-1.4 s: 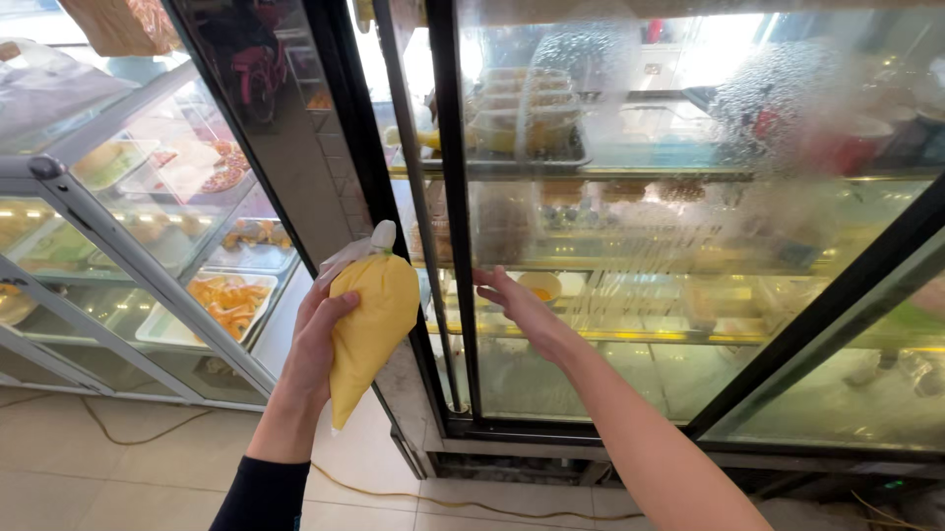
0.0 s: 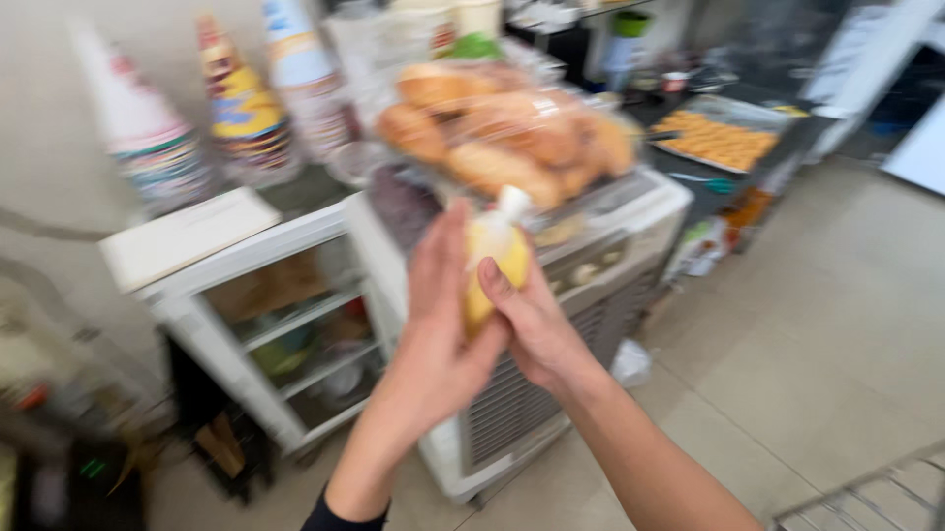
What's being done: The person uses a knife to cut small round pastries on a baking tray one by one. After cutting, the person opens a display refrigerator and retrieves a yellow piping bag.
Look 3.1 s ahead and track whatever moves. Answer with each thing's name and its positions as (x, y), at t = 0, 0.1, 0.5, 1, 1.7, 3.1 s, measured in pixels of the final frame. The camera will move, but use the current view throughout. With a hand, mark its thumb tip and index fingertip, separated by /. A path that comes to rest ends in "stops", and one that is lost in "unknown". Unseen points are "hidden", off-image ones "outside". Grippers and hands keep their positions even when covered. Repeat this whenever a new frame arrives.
yellow piping bag: (493, 265) (637, 254) (918, 220) outside outside (786, 61)
left hand: (502, 306)/(462, 208) (638, 294)/(633, 186) (814, 215)/(800, 204) outside (912, 75)/(907, 76) (776, 36)/(770, 42)
right hand: (493, 255)/(484, 214) (654, 211)/(627, 192) outside/(944, 189) outside outside (862, 17)/(837, 35)

